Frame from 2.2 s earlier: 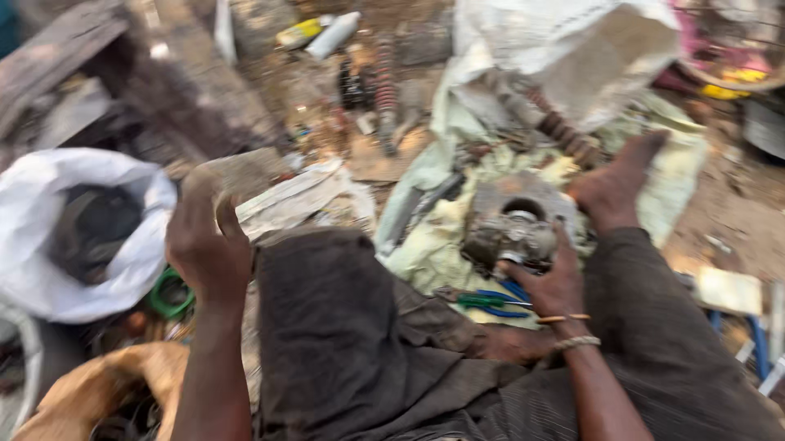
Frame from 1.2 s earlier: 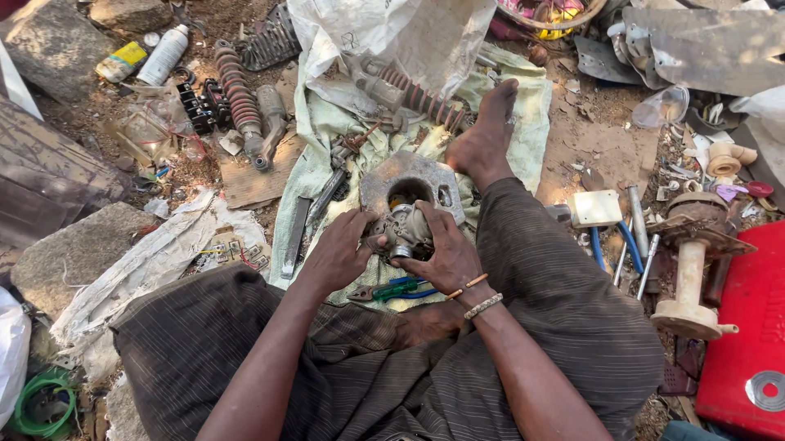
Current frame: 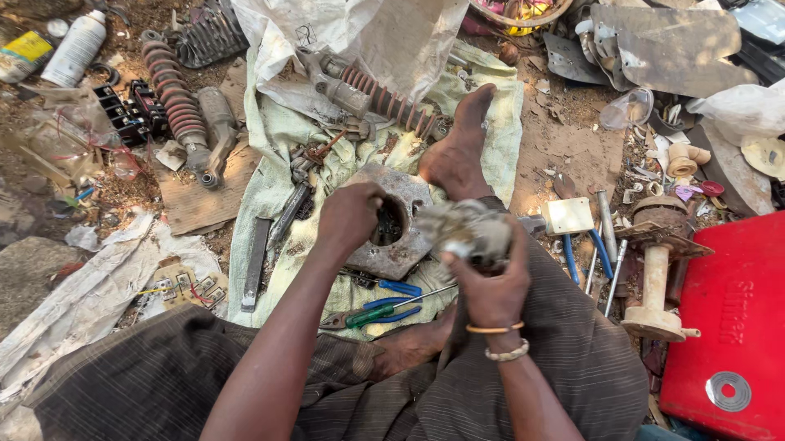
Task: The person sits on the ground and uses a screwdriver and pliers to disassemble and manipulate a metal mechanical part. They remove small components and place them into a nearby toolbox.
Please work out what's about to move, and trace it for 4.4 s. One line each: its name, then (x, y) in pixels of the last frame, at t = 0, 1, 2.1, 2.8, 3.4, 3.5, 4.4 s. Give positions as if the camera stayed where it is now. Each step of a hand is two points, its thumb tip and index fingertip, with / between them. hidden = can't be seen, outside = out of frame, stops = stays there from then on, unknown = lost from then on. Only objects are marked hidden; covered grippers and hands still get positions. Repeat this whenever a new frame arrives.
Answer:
grey metal carburetor: (469, 234) (470, 241) (440, 272) (438, 274) (412, 273) (410, 272) (374, 256)
handful of small dark scrap pieces: (193, 313) outside hidden hidden hidden hidden hidden
left hand: (378, 203)/(384, 201) outside (391, 285)/(390, 260) (381, 282)/(385, 260) (432, 320)/(385, 233) (428, 314)/(384, 232) (338, 250)/(362, 242)
right hand: (445, 259)/(504, 220) (465, 241)/(488, 226) (434, 312)/(471, 232) (437, 310)/(458, 230) (453, 261)/(416, 286) (452, 259)/(411, 291) (406, 306)/(392, 273)

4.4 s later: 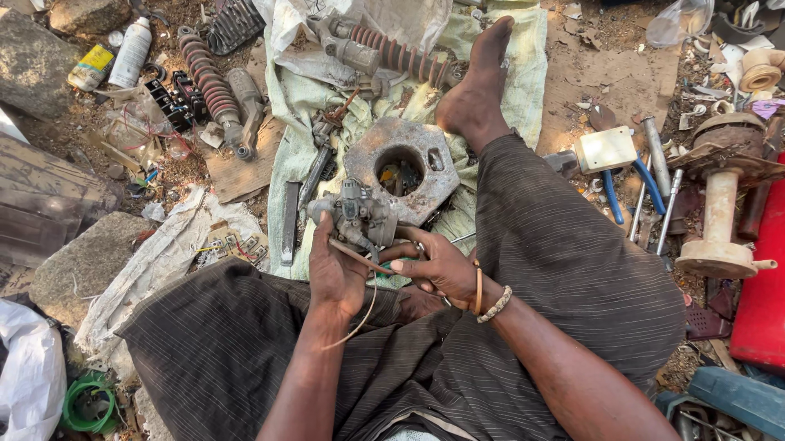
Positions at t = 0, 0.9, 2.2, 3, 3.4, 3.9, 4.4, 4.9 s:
grey metal carburetor: (359, 218) (386, 200) (380, 188) stops
blue-handled pliers: (385, 272) (385, 272) (385, 272) (385, 272) (385, 272) (385, 272) (391, 267) (380, 335)
thin brown rubber hose: (358, 256) (374, 212) (327, 176) stops
left hand: (323, 215)/(351, 207) (391, 215)/(354, 202) (345, 200)/(344, 179) (350, 215)/(340, 192) (251, 175)/(272, 174) (373, 265)/(370, 256) (376, 266)/(374, 252) (367, 293)/(377, 280)
right hand: (395, 264)/(385, 235) (394, 247)/(420, 207) (418, 292)/(400, 265) (591, 107)/(611, 95) (440, 97)/(474, 20) (446, 104)/(486, 29) (412, 116)/(465, 28) (392, 347)/(393, 318)

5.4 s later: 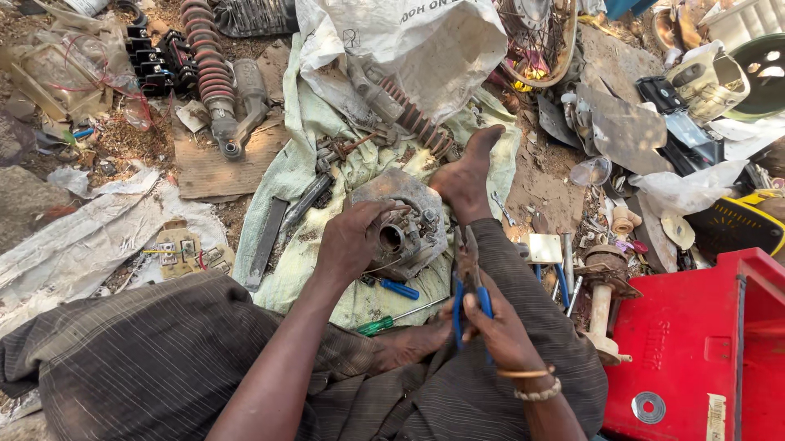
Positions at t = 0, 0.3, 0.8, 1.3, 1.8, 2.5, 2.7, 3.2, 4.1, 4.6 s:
blue-handled pliers: (469, 284) (448, 237) (441, 238) (454, 236) (457, 238) (441, 263) (444, 270) (449, 245) (431, 238) (628, 259)
thin brown rubber hose: (383, 212) (383, 212) (396, 199) (411, 185) (447, 184) (474, 206) (471, 202) (437, 197) (451, 163) hidden
left hand: (386, 217)/(392, 203) (390, 215)/(391, 201) (426, 247)/(397, 191) (429, 254)/(405, 208) (432, 254)/(406, 206) (419, 259)/(409, 208) (422, 261)/(411, 208) (423, 270)/(405, 207) (410, 259)/(396, 202) (393, 255)/(376, 213)
right hand: (465, 293)/(468, 266) (454, 254)/(451, 217) (450, 258)/(459, 232) (458, 251)/(464, 231) (457, 254)/(458, 266) (442, 274)/(424, 274) (441, 272)/(433, 270) (442, 257)/(450, 233) (430, 263)/(404, 286) (595, 264)/(571, 254)

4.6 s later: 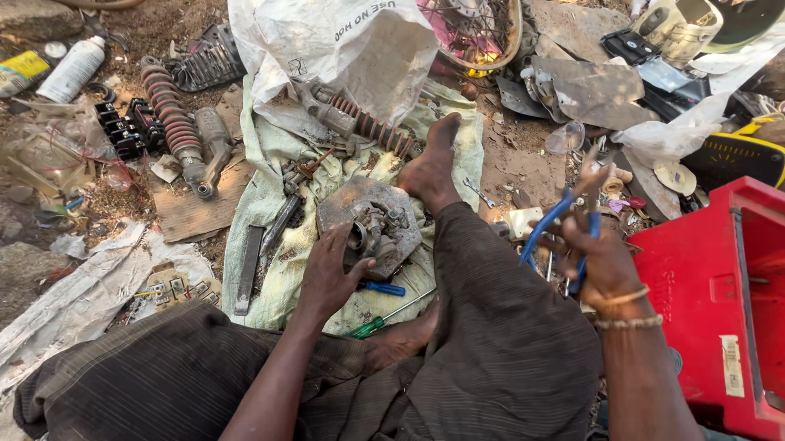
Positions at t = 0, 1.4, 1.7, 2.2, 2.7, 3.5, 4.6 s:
grey metal carburetor: (370, 229) (361, 244) stops
blue-handled pliers: (569, 220) (417, 298) (411, 314) (401, 316) (382, 310) (390, 313) (390, 316)
left hand: (373, 260)/(349, 224) (369, 285)/(355, 288) (366, 285)/(355, 285) (365, 282)/(360, 279) (357, 282)/(358, 280) (401, 230)/(396, 215) (394, 234)/(384, 216)
right hand: (558, 231)/(537, 227) (413, 308)/(412, 290) (414, 315)/(401, 317) (414, 312)/(388, 308) (390, 306)/(364, 299) (393, 304)/(367, 323) (399, 304)/(374, 315)

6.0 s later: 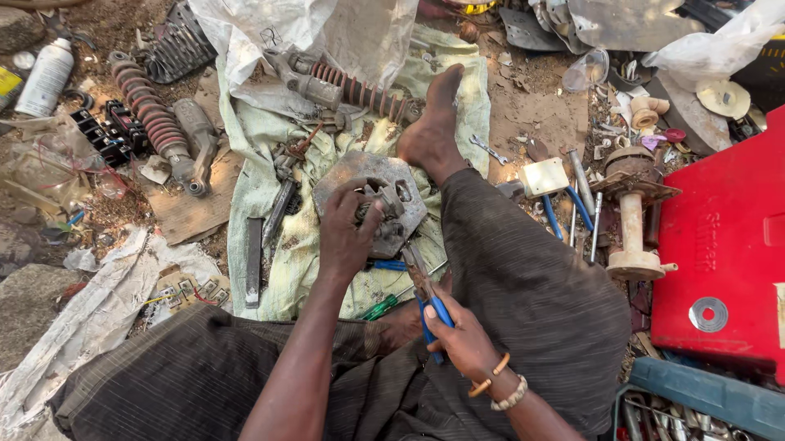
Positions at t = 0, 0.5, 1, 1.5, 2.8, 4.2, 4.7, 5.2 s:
grey metal carburetor: (378, 212) (384, 215) (386, 219) (390, 203) (362, 216) hidden hidden (376, 217)
blue-handled pliers: (428, 300) (426, 283) (430, 283) (426, 272) (432, 266) (378, 333) stops
left hand: (383, 208)/(371, 200) (395, 222)/(394, 195) (398, 230)/(397, 200) (406, 205)/(400, 182) (390, 192)/(393, 192) unknown
right hand: (425, 309)/(427, 283) (418, 285)/(423, 263) (415, 277)/(419, 276) (413, 287)/(412, 283) (430, 268)/(431, 288) outside/(643, 433) outside (656, 344)/(688, 348)

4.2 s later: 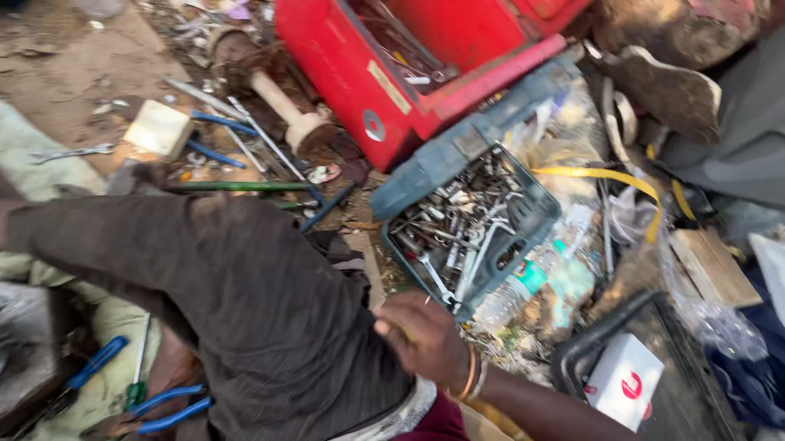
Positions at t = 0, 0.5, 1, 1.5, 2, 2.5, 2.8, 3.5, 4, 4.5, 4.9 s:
steel open-ended wrench: hidden hidden hidden (351, 338) outside outside (8, 368) (113, 373) (20, 420) outside outside
right hand: (381, 327)/(382, 313) (494, 207)/(507, 208) (390, 204)/(409, 187) (224, 274)/(228, 242) outside (7, 383)/(6, 367) (9, 374)/(33, 360) (104, 398)/(116, 394) outside/(55, 420) (19, 437)/outside (27, 427)/outside

